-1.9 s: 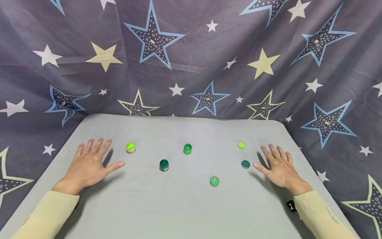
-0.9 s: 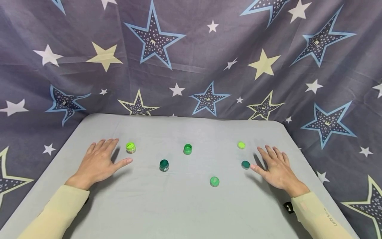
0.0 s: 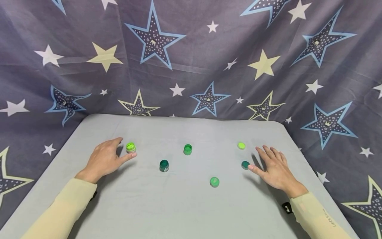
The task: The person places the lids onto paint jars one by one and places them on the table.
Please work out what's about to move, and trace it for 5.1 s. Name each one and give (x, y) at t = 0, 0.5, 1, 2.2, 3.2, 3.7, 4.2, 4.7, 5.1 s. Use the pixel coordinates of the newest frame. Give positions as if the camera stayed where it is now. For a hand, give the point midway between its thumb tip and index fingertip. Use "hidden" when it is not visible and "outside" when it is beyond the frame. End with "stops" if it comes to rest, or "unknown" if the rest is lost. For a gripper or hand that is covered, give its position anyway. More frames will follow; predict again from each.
lime green paint jar: (131, 148) (131, 148) (131, 148) (131, 149) (142, 152) (147, 157) (152, 160) (157, 163) (162, 166)
left hand: (125, 146) (127, 146) (127, 146) (129, 149) (140, 154) (145, 159) (151, 162) (155, 165) (159, 168)
right hand: (248, 156) (247, 156) (245, 154) (238, 149) (236, 146) stops

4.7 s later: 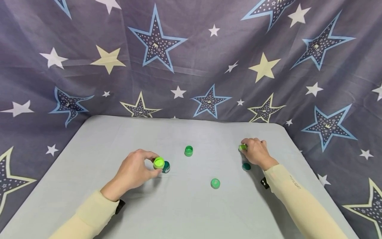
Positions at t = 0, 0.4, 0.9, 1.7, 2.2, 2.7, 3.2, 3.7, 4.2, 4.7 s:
lime green paint jar: (159, 164) (164, 166) (169, 169) (176, 174) (182, 176) (187, 178) (191, 180) (194, 181) stops
lime green lid: (243, 148) (243, 149) (240, 154) (232, 159) (227, 162) (222, 165) (215, 168) (206, 173) (200, 178) (197, 179)
left hand: (157, 166) (161, 168) (166, 172) (174, 177) (179, 179) (184, 181) (189, 183) (191, 184) stops
right hand: (236, 147) (236, 148) (233, 153) (224, 159) (220, 163) (214, 165) (207, 169) (199, 174) (193, 178) (189, 181)

